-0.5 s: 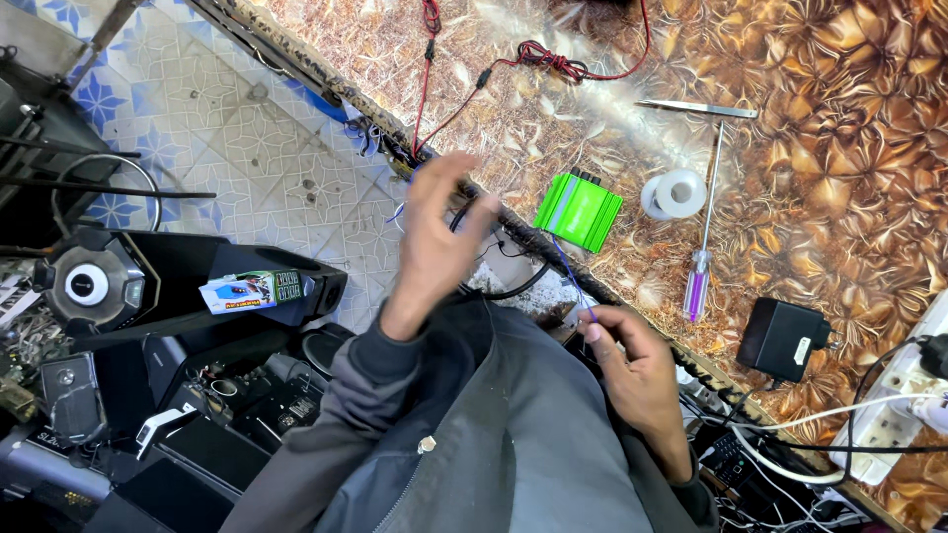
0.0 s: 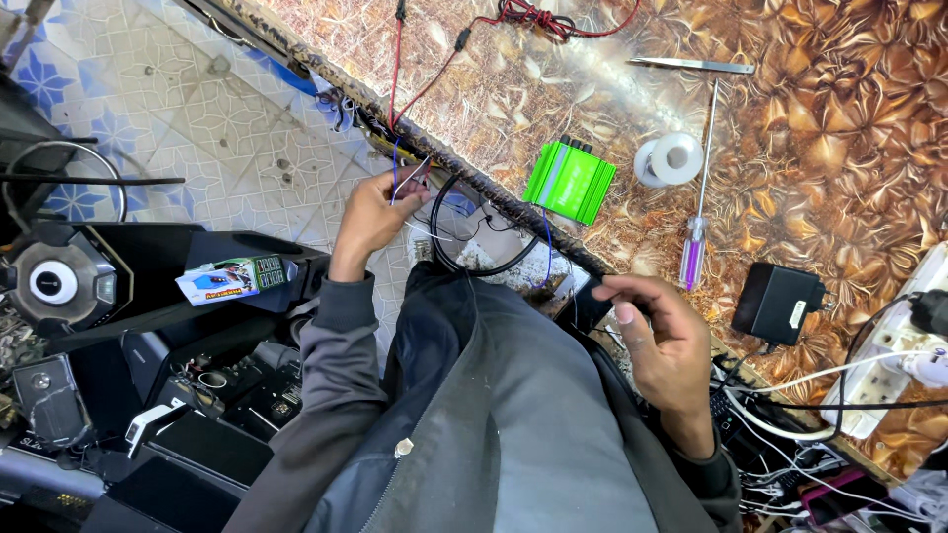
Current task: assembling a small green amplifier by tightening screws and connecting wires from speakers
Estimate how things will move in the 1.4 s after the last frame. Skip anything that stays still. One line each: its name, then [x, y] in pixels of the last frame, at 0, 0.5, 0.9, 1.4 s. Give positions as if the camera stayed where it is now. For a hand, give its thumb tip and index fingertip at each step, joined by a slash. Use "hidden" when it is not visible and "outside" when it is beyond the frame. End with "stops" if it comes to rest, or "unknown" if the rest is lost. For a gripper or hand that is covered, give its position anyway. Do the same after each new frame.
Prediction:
multicolored wire harness with white connector: [412, 190] [440, 214] [459, 223] [505, 214]
left hand: [425, 198]/[424, 179] [450, 232]/[460, 229] [468, 251]/[479, 247] [520, 244]/[518, 184]
right hand: [619, 308]/[606, 281] [511, 305]/[509, 242] [507, 236]/[502, 195] [530, 230]/[521, 204]

